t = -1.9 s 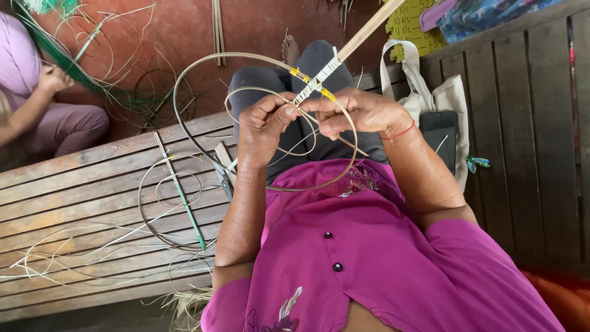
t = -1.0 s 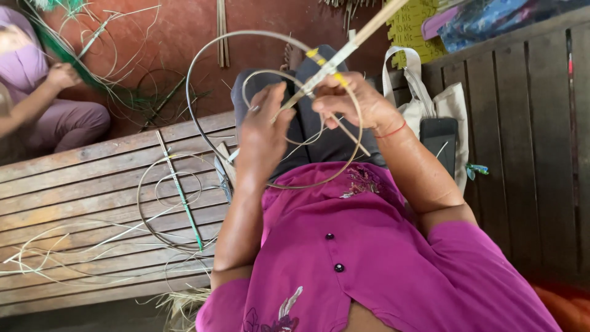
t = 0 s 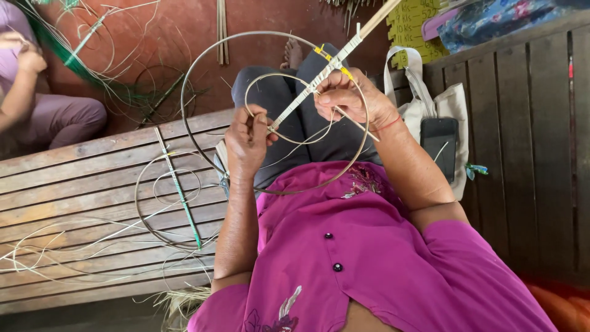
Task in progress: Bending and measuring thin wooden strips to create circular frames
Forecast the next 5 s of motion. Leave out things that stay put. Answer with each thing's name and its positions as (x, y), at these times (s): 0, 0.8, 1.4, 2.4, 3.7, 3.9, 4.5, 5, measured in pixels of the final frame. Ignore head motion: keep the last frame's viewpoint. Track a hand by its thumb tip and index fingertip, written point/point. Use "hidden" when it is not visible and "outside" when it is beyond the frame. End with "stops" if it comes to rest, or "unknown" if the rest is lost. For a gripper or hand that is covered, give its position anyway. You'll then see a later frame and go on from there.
hoop frame with white-wrapped stick: (280, 118) (271, 111) (257, 114) (251, 117) (254, 104) (260, 111) (255, 113) (253, 111)
left hand: (261, 115)/(264, 114) (281, 109)/(276, 91) (289, 99)/(293, 98) (276, 104)/(285, 101) (252, 97)/(265, 101) (246, 87)/(264, 96) (248, 82)/(264, 92) (251, 85)/(266, 92)
right hand: (319, 100)/(315, 99) (303, 100)/(299, 94) (300, 121)/(298, 119) (297, 123)/(286, 107) (290, 105)/(289, 106) (291, 109)/(285, 100) (306, 105)/(295, 96) (300, 104)/(291, 98)

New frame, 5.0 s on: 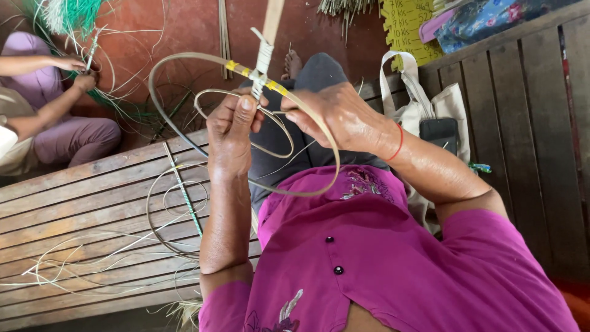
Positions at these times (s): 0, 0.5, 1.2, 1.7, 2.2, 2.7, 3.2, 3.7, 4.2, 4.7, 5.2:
hoop frame with white-wrapped stick: (249, 122) (248, 123) (270, 32) (291, 1) (277, 8) (274, 16) (243, 19) (223, 19) (214, 17) (157, 28) (222, 95)
left hand: (247, 98)/(262, 103) (248, 98)/(264, 107) (280, 96)/(269, 67) (270, 102)/(264, 77) (272, 115)/(278, 109) (272, 117)/(277, 112) (257, 121)/(261, 115) (257, 124)/(250, 112) (248, 123)/(253, 116) (222, 108)/(218, 80) (113, 110)/(112, 91)
right hand: (292, 113)/(283, 108) (291, 114)/(285, 110) (311, 104)/(316, 118) (273, 128)/(279, 145) (318, 57)/(307, 25) (310, 28)/(288, 37) (287, 116)/(282, 114) (307, 86)/(296, 69) (281, 85)/(277, 44) (288, 118)/(279, 113) (346, 94)/(340, 91)

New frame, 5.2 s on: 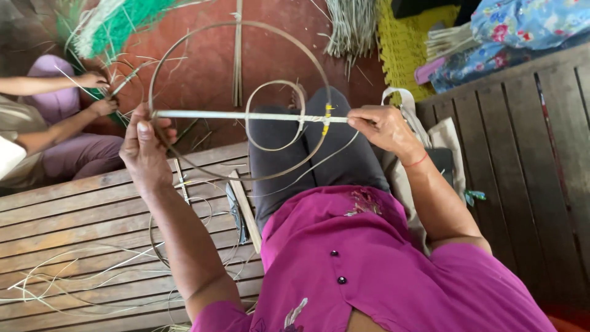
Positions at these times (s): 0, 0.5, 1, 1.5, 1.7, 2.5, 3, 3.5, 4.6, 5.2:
hoop frame with white-wrapped stick: (240, 115) (245, 124) (271, 52) (219, 75) (219, 80) (219, 76) (221, 77) (224, 76) (367, 55) (485, 55)
left hand: (141, 122)/(142, 106) (165, 111)/(170, 104) (270, 182)/(284, 177) (269, 159)/(266, 144) (258, 154)/(256, 155) (263, 154)/(258, 145) (256, 151)/(257, 149) (255, 155)/(256, 155) (152, 223)/(134, 223) (195, 237)/(195, 240)
right hand: (350, 120)/(344, 117) (325, 127)/(326, 122) (330, 118)/(326, 124) (300, 147)/(295, 146) (300, 149)/(296, 147) (301, 146)/(297, 147) (302, 146)/(299, 148) (304, 145)/(301, 147) (370, 101)/(376, 113) (435, 90)/(443, 80)

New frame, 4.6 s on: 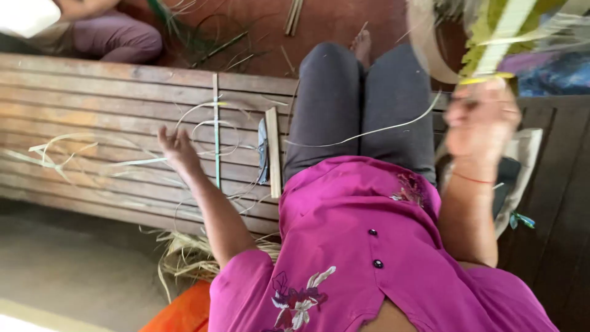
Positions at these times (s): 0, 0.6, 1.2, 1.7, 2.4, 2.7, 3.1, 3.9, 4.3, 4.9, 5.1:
hoop frame with white-wrapped stick: (512, 18) outside outside (388, 87) (373, 91) (371, 94) (369, 99) (378, 71) (381, 78) (364, 72) (364, 85)
hoop frame with green-wrapped stick: (218, 152) (219, 139) (311, 79) (383, 104) (371, 91) (369, 95) (368, 99) (384, 66) (387, 74) (376, 69) (370, 82)
left hand: (181, 133)/(164, 127) (217, 160)/(216, 162) (259, 114)/(270, 101) (351, 101)/(361, 94) (311, 61)/(310, 59) (311, 63)/(307, 62) (305, 66)/(302, 64) (273, 34)/(271, 34) (256, 49)/(255, 47) (237, 38)/(234, 35) (254, 65)/(255, 63)
right hand: (479, 81)/(480, 98) (570, 94)/(585, 84) outside (465, 125)/(460, 119) (443, 119)/(440, 118) (438, 119)/(437, 116) (437, 124)/(442, 127) (492, 104)/(486, 97) (513, 110)/(507, 102) (482, 103)/(477, 94) (485, 105)/(482, 98)

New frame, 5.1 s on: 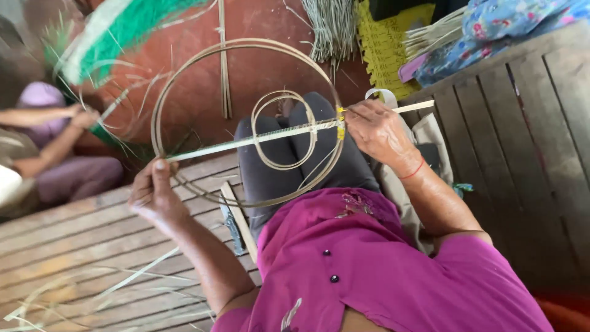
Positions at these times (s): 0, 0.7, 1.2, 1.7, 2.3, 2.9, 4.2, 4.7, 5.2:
hoop frame with white-wrapped stick: (251, 141) (259, 141) (258, 134) (256, 131) (255, 118) (244, 115) (243, 137) (240, 138) (255, 61)
hoop frame with green-wrapped stick: (251, 137) (257, 138) (256, 132) (254, 129) (254, 115) (244, 113) (243, 134) (240, 135) (191, 231)
left hand: (161, 161)/(162, 159) (176, 160)/(178, 160) (176, 151)/(176, 151) (173, 147)/(173, 146) (168, 131)/(171, 132) (155, 127)/(157, 135) (170, 149)/(159, 134) (166, 150)/(157, 134) (152, 271)/(153, 270)
right hand: (345, 118)/(340, 114) (349, 116)/(349, 116) (346, 111)/(347, 115) (343, 109)/(343, 111) (345, 101)/(349, 104) (332, 100)/(339, 109) (322, 116)/(320, 118) (318, 118)/(317, 120) (320, 135)/(320, 140)

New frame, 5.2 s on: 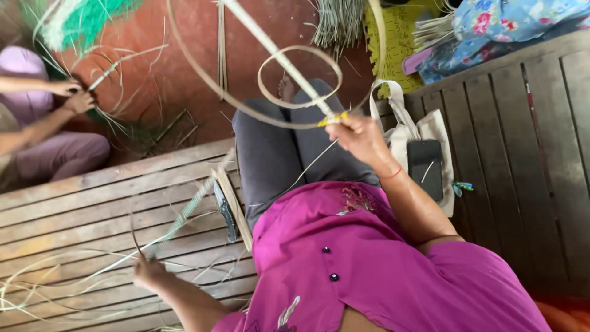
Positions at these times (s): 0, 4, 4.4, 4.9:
hoop frame with white-wrapped stick: (265, 41) (244, 67) (246, 72) (232, 72)
hoop frame with green-wrapped stick: (184, 217) (225, 211) stops
left hand: (143, 256)/(144, 255) outside/(191, 5) outside/(187, 20) outside
right hand: (329, 126)/(328, 131) outside/(301, 12) (304, 4)/(308, 18) (314, 15)/(325, 52)

